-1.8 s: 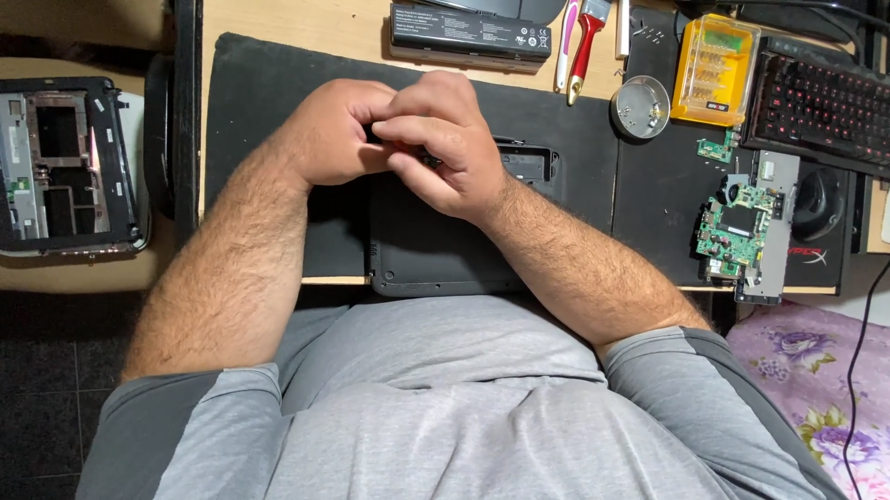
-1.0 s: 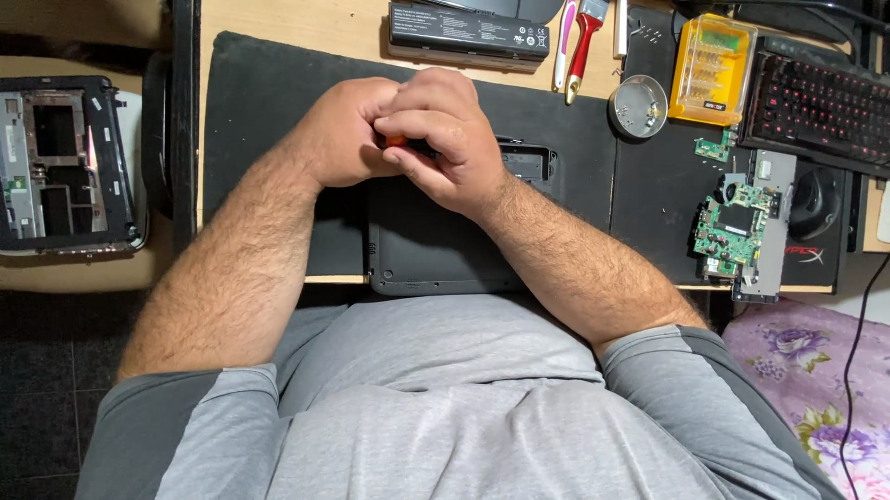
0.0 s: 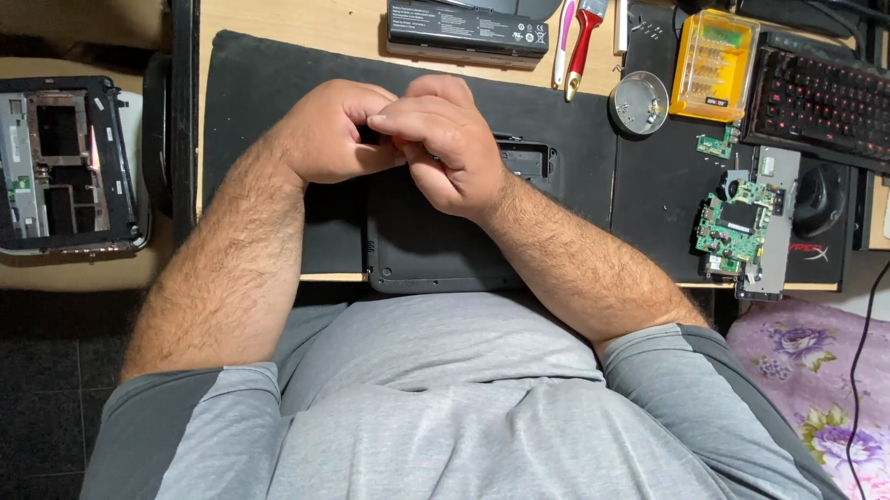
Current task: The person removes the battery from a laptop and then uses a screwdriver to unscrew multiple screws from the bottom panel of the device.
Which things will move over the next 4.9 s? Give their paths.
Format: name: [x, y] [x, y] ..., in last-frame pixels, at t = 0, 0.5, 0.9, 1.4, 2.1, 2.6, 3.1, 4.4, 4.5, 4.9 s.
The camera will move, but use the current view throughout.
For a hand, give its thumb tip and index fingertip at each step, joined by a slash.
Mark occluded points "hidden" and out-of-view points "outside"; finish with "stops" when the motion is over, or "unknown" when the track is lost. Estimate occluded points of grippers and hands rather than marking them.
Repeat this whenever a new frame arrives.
orange-handled screwdriver: [398, 140] [396, 134] [400, 138] [412, 129] [409, 160] [404, 152] [406, 151] [409, 158] [409, 159] [424, 159]
left hand: [404, 151]/[402, 151] [391, 148]/[399, 147] [404, 160]/[389, 137] [372, 146]/[383, 141] [363, 130]/[391, 131] [370, 133]/[394, 129] stops
right hand: [413, 134]/[376, 123] [406, 127]/[379, 113] [391, 142]/[379, 123] [409, 136]/[388, 113] [406, 161]/[416, 159] [410, 150]/[419, 160] [413, 152]/[416, 162] [411, 156]/[420, 156] [411, 156]/[418, 157] [417, 157]/[411, 157]

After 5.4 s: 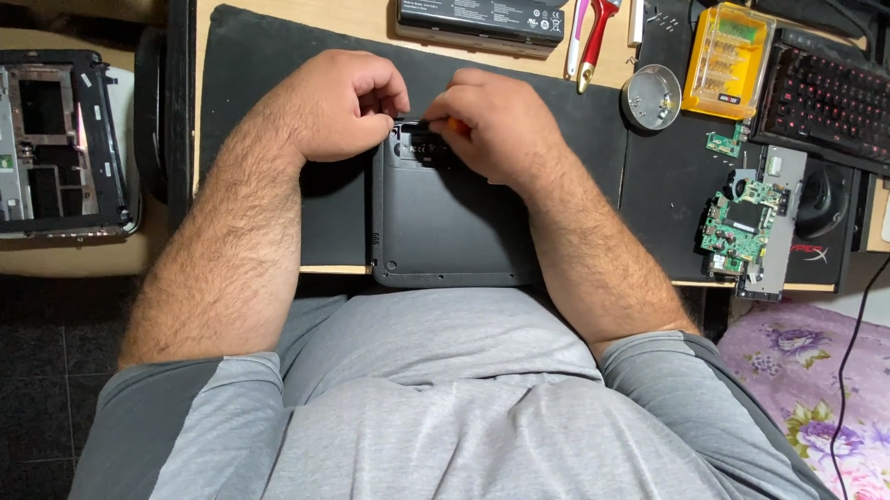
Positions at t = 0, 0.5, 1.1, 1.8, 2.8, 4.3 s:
orange-handled screwdriver: [455, 126] [442, 148] [450, 145] [437, 153] [435, 154] [466, 135]
left hand: [375, 119]/[400, 121] [378, 121]/[400, 118] [380, 121]/[401, 120] [378, 122]/[402, 119] [380, 126]/[401, 123] [360, 39]/[366, 46]
right hand: [439, 126]/[430, 117] [435, 145]/[436, 147] [435, 150]/[431, 139] [430, 148]/[419, 149] [428, 148]/[439, 145] [430, 116]/[442, 114]

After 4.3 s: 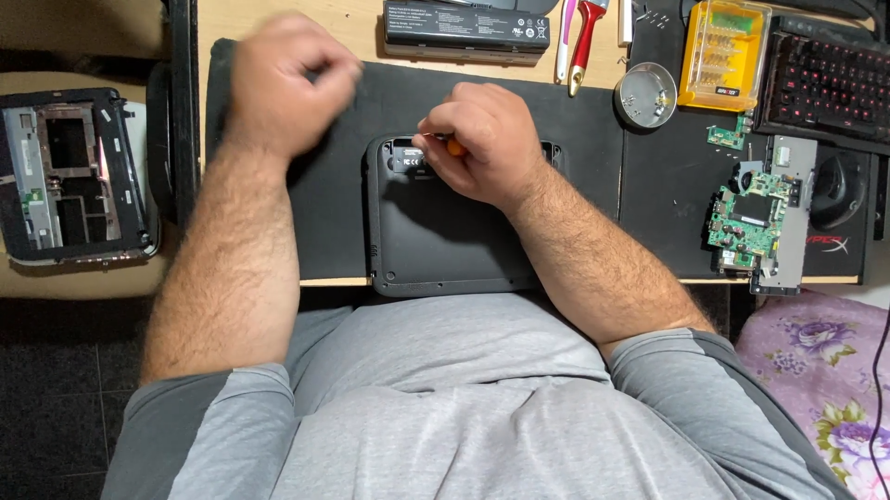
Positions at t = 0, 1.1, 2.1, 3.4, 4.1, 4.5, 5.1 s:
orange-handled screwdriver: [453, 146] [429, 156] [606, 153] [519, 141] [494, 149] [498, 130] [495, 132]
left hand: [348, 61]/[354, 67] [289, 45]/[311, 46] [393, 149]/[391, 151] [389, 134]/[394, 134] [449, 150]/[454, 139] [491, 143]/[488, 133] [492, 144]/[472, 137]
right hand: [417, 130]/[429, 128] [410, 155]/[414, 150] [589, 152]/[602, 130] [499, 145]/[505, 124] [485, 157]/[469, 125] [488, 133]/[514, 126] [515, 123]/[487, 117]

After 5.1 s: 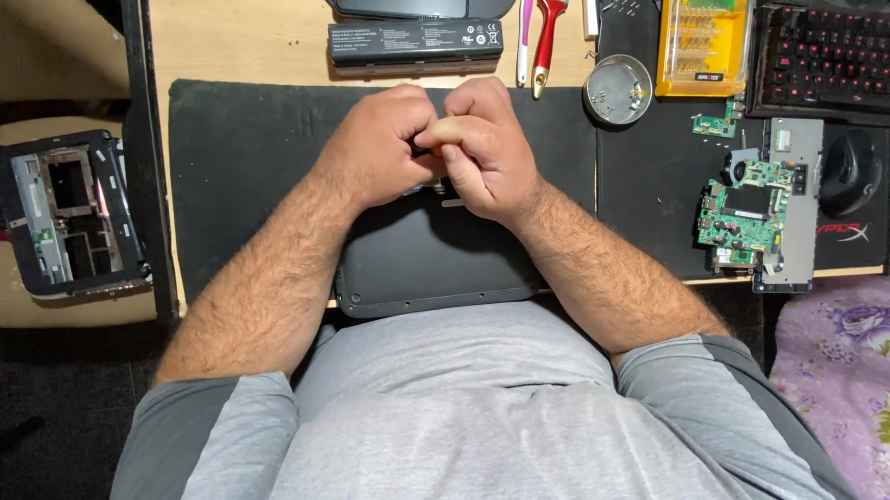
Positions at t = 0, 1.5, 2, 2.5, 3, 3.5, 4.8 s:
left hand: [443, 158]/[418, 154] [431, 162]/[438, 153] [438, 165]/[422, 147] [439, 162]/[414, 149] [442, 160]/[420, 154] [427, 161]/[425, 157] [387, 160]/[399, 153]
right hand: [446, 141]/[420, 137] [443, 152]/[419, 139] [430, 154]/[405, 148] [428, 162]/[405, 152] [418, 162]/[414, 153] [415, 182]/[419, 156] [452, 158]/[424, 131]

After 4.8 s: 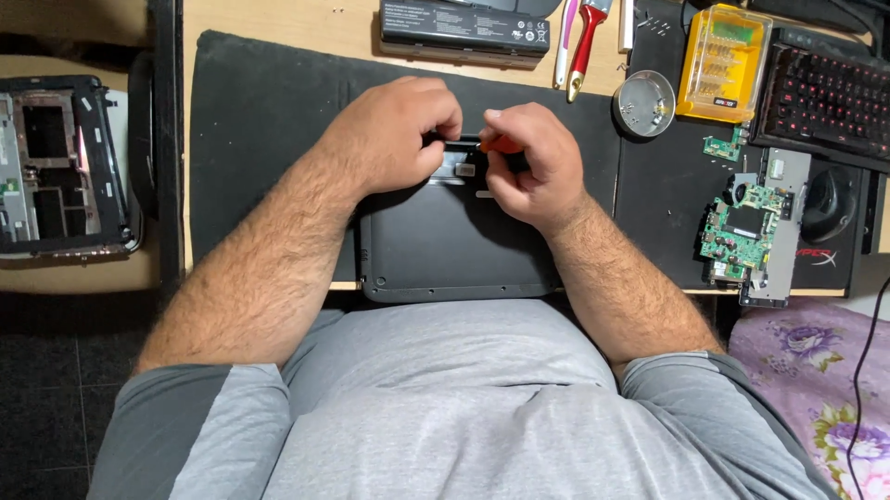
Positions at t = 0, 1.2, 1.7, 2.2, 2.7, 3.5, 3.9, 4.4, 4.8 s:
orange-handled screwdriver: [501, 143] [521, 151] [523, 149] [525, 142] [486, 144] [450, 144] [449, 145] [421, 126] [418, 142]
left hand: [430, 143]/[445, 138] outside/[300, 2] [323, 10]/[319, 11] outside/[266, 22] [392, 129]/[415, 136] [393, 136]/[417, 138] [394, 137]/[417, 140] [400, 142]/[416, 145] [400, 142]/[408, 142]
right hand: [500, 149]/[487, 117] [519, 146]/[517, 129] [514, 147]/[514, 128] [513, 144]/[524, 116] [479, 146]/[488, 127] [442, 145]/[444, 136] [443, 143]/[443, 138] [416, 128]/[405, 96] [426, 142]/[410, 138]

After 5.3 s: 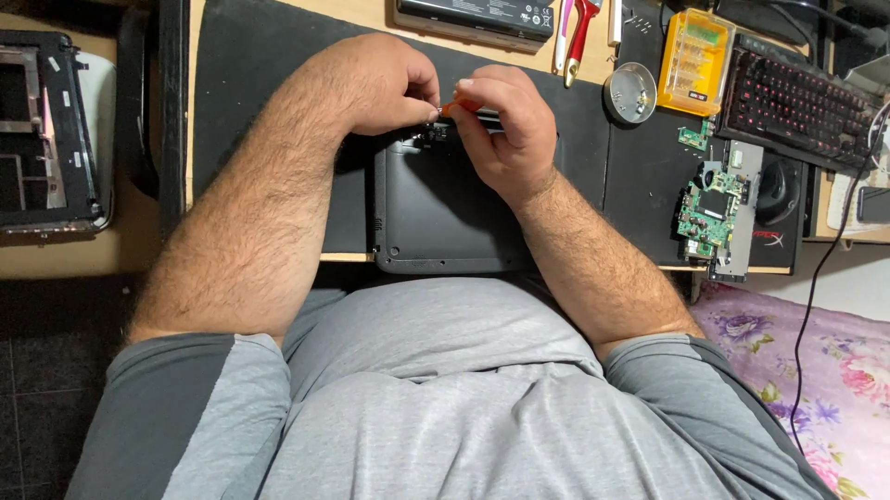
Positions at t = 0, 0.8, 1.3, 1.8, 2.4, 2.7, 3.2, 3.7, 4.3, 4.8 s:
orange-handled screwdriver: [462, 104] [456, 103] [445, 112] [453, 107] [460, 103] [469, 107] [465, 108] stops
left hand: [428, 113]/[429, 115] [417, 113]/[427, 113] [428, 123]/[425, 117] [457, 116]/[480, 106] [477, 120]/[458, 101] [488, 127]/[463, 100] [492, 128]/[454, 101] [454, 111]/[466, 108] [470, 119]/[446, 97] [459, 121]/[452, 103]
right hand: [458, 100]/[462, 86] [464, 104]/[450, 83] [438, 119]/[430, 99] [451, 118]/[436, 98] [464, 113]/[427, 95] [486, 118]/[485, 103] [463, 118]/[465, 101] [481, 97]/[474, 87] [483, 93]/[471, 79] [472, 99]/[469, 86]

